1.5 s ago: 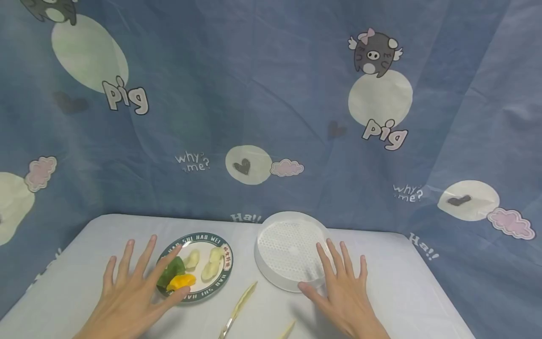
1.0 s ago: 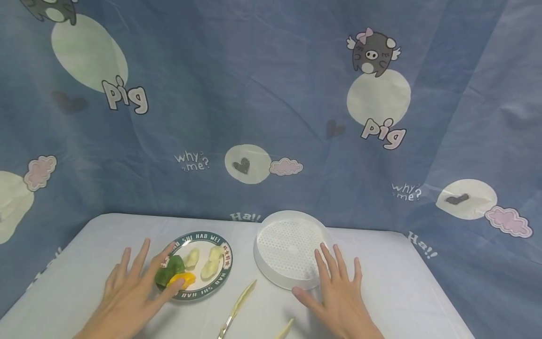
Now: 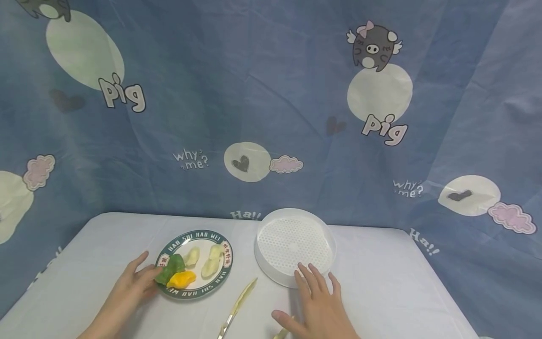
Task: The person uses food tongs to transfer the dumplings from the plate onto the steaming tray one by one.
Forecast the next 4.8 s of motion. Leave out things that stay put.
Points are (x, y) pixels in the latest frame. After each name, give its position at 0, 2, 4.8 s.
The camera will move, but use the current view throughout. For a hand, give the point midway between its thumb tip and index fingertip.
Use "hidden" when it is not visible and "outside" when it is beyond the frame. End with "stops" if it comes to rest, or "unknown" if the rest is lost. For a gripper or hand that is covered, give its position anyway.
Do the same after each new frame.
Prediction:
right hand: (277, 288) (246, 334) unknown

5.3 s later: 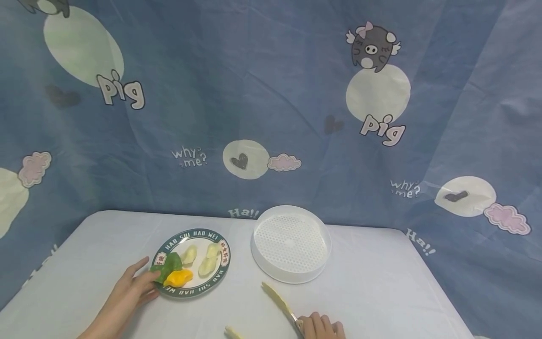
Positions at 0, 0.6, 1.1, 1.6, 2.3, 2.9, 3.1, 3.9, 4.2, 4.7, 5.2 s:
metal tongs with yellow tips: hidden (282, 319) (268, 312) (249, 295) (230, 276) (230, 276) (230, 277) (253, 264) (279, 253) (287, 256) (286, 255)
white dumpling: (207, 266) (207, 266) (207, 266) (207, 266) (207, 266) (209, 267) (210, 268) (230, 251) (260, 239) (268, 243) (263, 244)

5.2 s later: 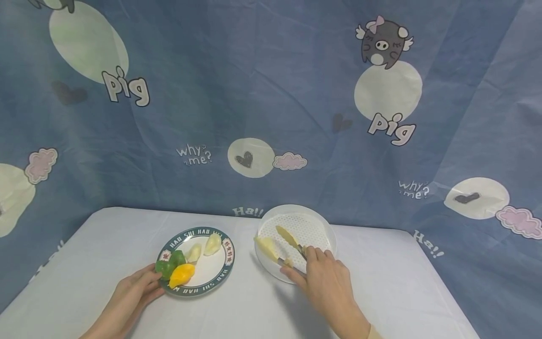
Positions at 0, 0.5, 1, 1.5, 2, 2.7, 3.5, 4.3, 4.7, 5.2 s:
metal tongs with yellow tips: (290, 255) (268, 256) (245, 255) (234, 252) (235, 253) (228, 255) (245, 252) (281, 248) (297, 242) (297, 244)
white dumpling: (213, 244) (213, 244) (213, 244) (213, 244) (213, 244) (204, 245) (223, 239) (259, 232) (280, 229) (283, 251)
right hand: (288, 267) (265, 264) (243, 264) (232, 258) (233, 260) (227, 260) (243, 260) (278, 255) (293, 254) (293, 252)

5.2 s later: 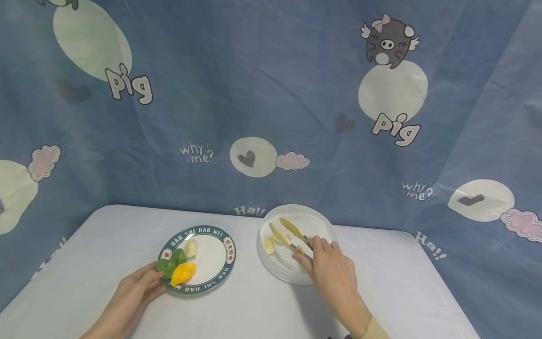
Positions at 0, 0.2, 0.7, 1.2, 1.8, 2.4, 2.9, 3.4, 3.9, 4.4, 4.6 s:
metal tongs with yellow tips: (299, 244) (296, 244) (284, 247) (262, 262) (242, 281) (228, 287) (218, 285) (220, 281) (224, 280) (248, 262) (259, 256)
yellow dumpling: (183, 273) (183, 273) (183, 273) (183, 273) (183, 273) (183, 273) (183, 273) (198, 267) (201, 267) (226, 246) (239, 239)
right hand: (295, 252) (293, 252) (281, 254) (259, 269) (237, 285) (225, 296) (218, 294) (221, 288) (223, 287) (246, 271) (257, 265)

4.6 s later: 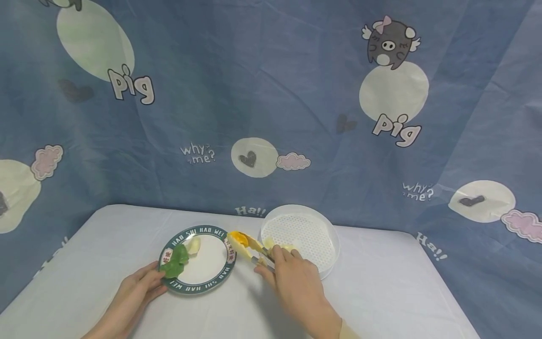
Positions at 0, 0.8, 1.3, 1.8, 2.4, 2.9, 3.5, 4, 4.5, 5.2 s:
metal tongs with yellow tips: (260, 256) (291, 244) (292, 243) (281, 248) (257, 257) (233, 259) (224, 260) (223, 263) (227, 261) (247, 258)
white dumpling: (193, 246) (193, 246) (193, 246) (193, 246) (193, 246) (193, 246) (193, 246) (196, 244) (199, 242) (221, 238)
yellow dumpling: (240, 239) (273, 227) (281, 230) stops
right hand: (258, 265) (287, 253) (289, 253) (278, 258) (255, 266) (232, 266) (223, 267) (222, 268) (225, 267) (244, 264)

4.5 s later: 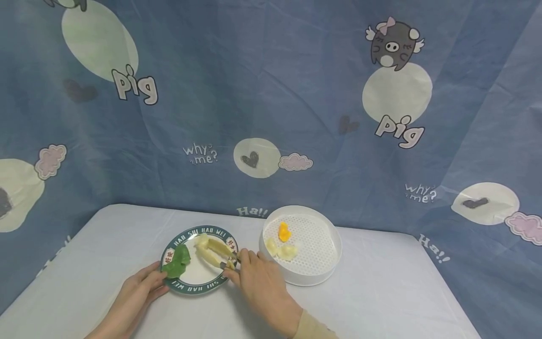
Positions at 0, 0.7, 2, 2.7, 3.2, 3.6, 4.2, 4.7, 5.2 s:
metal tongs with yellow tips: (229, 262) (249, 259) (316, 246) (299, 246) (268, 254) (234, 266) (212, 265) (207, 265) (216, 265)
white dumpling: (202, 242) (223, 238) (295, 223) (286, 242) stops
right hand: (227, 267) (246, 265) (311, 254) (296, 256) (265, 262) (234, 273) (211, 270) (206, 270) (216, 270)

